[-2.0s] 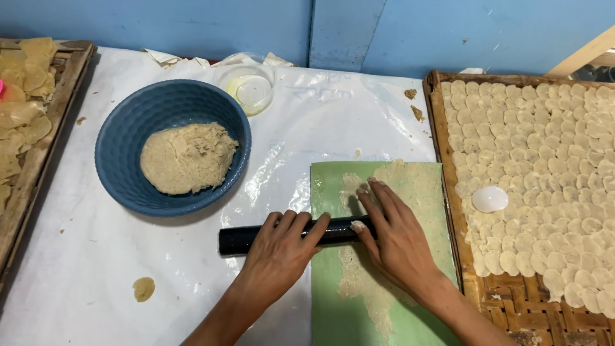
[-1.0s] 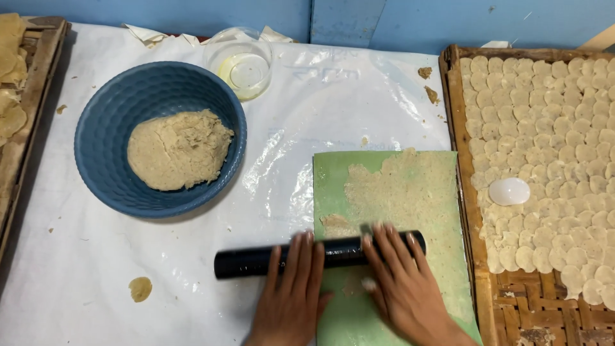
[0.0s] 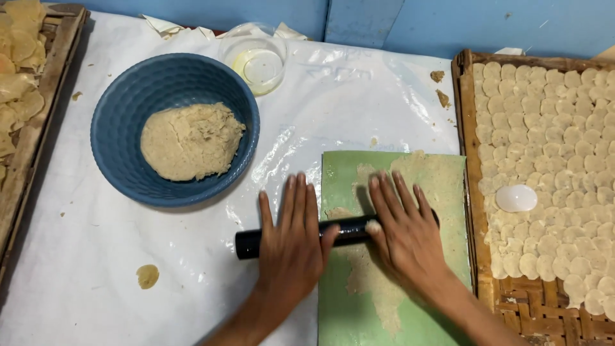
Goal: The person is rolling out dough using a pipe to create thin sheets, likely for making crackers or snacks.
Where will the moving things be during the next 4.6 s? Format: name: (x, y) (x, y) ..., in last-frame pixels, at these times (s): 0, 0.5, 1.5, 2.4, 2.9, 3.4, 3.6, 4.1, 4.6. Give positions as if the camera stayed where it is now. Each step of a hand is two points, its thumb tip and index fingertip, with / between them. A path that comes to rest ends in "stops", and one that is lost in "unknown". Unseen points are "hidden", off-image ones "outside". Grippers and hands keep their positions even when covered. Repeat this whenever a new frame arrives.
black pipe rolling pin: (336, 233) (337, 221) (331, 205) (340, 224) (340, 191) (336, 202) (334, 179) (337, 139) (311, 140)
left hand: (338, 230)/(311, 191) (334, 203)/(312, 164) (335, 211)/(309, 169) (333, 234)/(328, 206) (336, 174)/(319, 138) (337, 196)/(312, 157) (326, 166)/(306, 141) (322, 181)/(308, 166) (296, 158)/(309, 170)
right hand: (364, 229)/(370, 184) (361, 198)/(365, 157) (353, 201)/(364, 156) (379, 206)/(384, 166) (365, 167)/(373, 128) (357, 183)/(366, 146) (358, 131)/(374, 99) (364, 107)/(373, 86) (223, 142)/(222, 102)

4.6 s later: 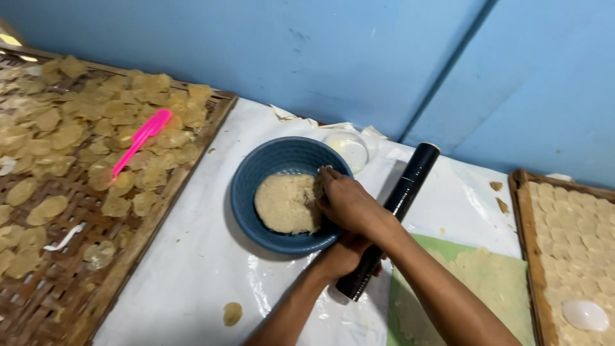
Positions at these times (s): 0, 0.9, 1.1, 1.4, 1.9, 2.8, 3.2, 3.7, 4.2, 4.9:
black pipe rolling pin: (392, 217) (380, 209) (380, 210) (380, 212) (379, 213) (381, 215) (381, 216) (382, 217) (382, 219) (419, 257)
small pinch of dough: hidden (317, 189) (319, 187) (366, 197) (427, 266) (427, 267) (429, 265) (420, 261) (419, 264) hidden
left hand: (379, 230)/(386, 242) (370, 235)/(383, 247) (370, 217)/(378, 244) (369, 217)/(375, 236) (368, 219)/(373, 232) (370, 220)/(374, 235) (370, 221)/(374, 235) (372, 222)/(376, 236) (372, 225)/(382, 233) (405, 268)/(414, 238)
right hand: (319, 207)/(321, 176) (313, 195)/(318, 188) (317, 195)/(318, 184) (366, 212)/(367, 189) (433, 277)/(433, 267) (439, 276)/(434, 273) (442, 269)/(434, 271) (427, 267)/(430, 259) (431, 273)/(429, 264) (479, 260)/(486, 241)

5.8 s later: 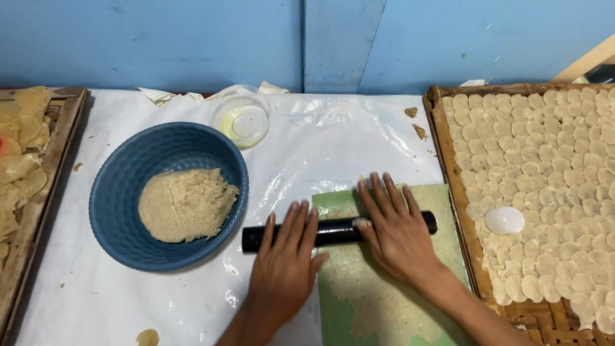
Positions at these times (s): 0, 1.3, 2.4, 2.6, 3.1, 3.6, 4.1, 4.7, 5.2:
black pipe rolling pin: (339, 232) (335, 242) (334, 235) (335, 229) (336, 237) (331, 211) (328, 186) (326, 161) (332, 159)
thin dough scrap: hidden hidden hidden hidden hidden hidden hidden (333, 175) (351, 153)
left hand: (326, 251)/(313, 211) (301, 266)/(309, 237) (302, 266)/(312, 238) (315, 257)/(314, 224) (322, 272)/(316, 242) (328, 216)/(306, 181) (323, 170)/(306, 151) (311, 184)/(300, 163) (314, 187)/(306, 174)
right hand: (356, 223)/(363, 181) (358, 257)/(362, 213) (362, 226)/(365, 186) (352, 252)/(363, 204) (359, 274)/(365, 222) (347, 206)/(349, 171) (345, 146)/(351, 127) (385, 132)/(375, 125) (347, 168)/(359, 154)

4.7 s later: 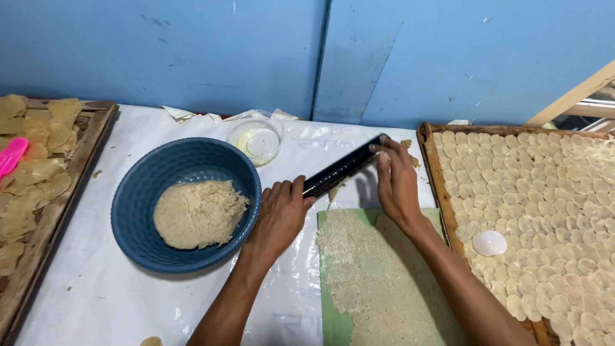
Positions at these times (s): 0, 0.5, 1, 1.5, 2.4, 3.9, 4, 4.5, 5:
black pipe rolling pin: (327, 178) (334, 175) (322, 176) (345, 182) (355, 233) (336, 186) (335, 192) (322, 267) (336, 267)
green mat with rolled dough: (390, 290) (390, 290) (390, 290) (390, 290) (390, 290) (390, 290) (390, 290) (383, 305) (381, 312)
thin dough scrap: (333, 191) (350, 172) (365, 218) (364, 227) hidden hidden hidden hidden hidden
left hand: (313, 198)/(303, 179) (317, 199)/(309, 188) (304, 196)/(313, 196) (332, 221)/(326, 202) (346, 265)/(337, 224) (336, 205)/(319, 183) (333, 213)/(316, 191) (320, 285)/(310, 254) (335, 282)/(329, 245)
right hand: (381, 155)/(372, 149) (346, 185)/(357, 173) (378, 222)/(373, 211) (382, 247)/(371, 225) (394, 241)/(401, 202) (428, 178)/(428, 182) (418, 194)/(422, 202) (417, 211)/(408, 221) (384, 254)/(382, 225)

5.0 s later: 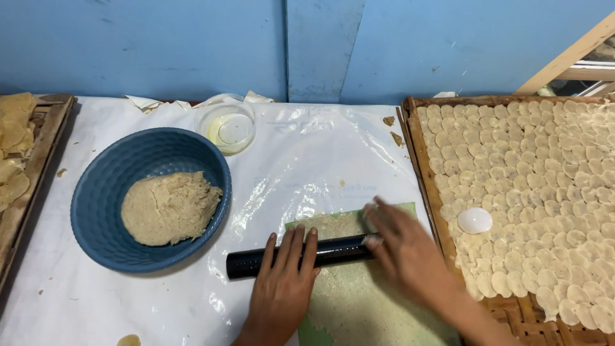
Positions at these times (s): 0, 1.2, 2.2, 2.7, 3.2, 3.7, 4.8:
black pipe rolling pin: (319, 253) (314, 229) (312, 193) stops
thin dough scrap: hidden hidden (317, 212) (317, 212) (317, 210) (301, 212) (361, 220)
left hand: (319, 267)/(312, 231) (323, 215)/(299, 187) (292, 196)/(291, 186) (289, 184)/(280, 194) (286, 180)/(275, 190) stops
right hand: (366, 237)/(365, 208) (349, 207)/(346, 178) (374, 156)/(367, 153) (363, 195)/(354, 178) (337, 210)/(331, 205) (312, 220)/(311, 215) (377, 221)/(373, 207)

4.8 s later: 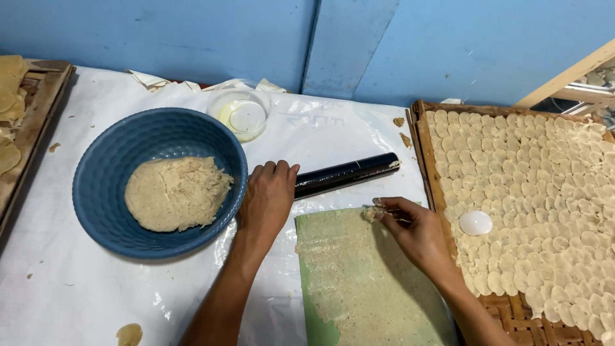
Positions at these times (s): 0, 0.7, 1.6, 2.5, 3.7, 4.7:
black pipe rolling pin: (321, 181) (321, 179) (312, 222) (312, 238) (303, 191) (314, 165)
thin dough scrap: (372, 213) (300, 234) hidden hidden hidden hidden
left hand: (297, 166)/(286, 179) (294, 168)/(284, 180) (291, 240)/(284, 211) (302, 261)/(282, 220) (279, 219)/(263, 194) (288, 225)/(262, 201)
right hand: (383, 216)/(379, 202) (314, 238)/(305, 227) (342, 226)/(335, 206) (320, 235)/(326, 191) (306, 156)/(310, 130) (325, 200)/(323, 192)

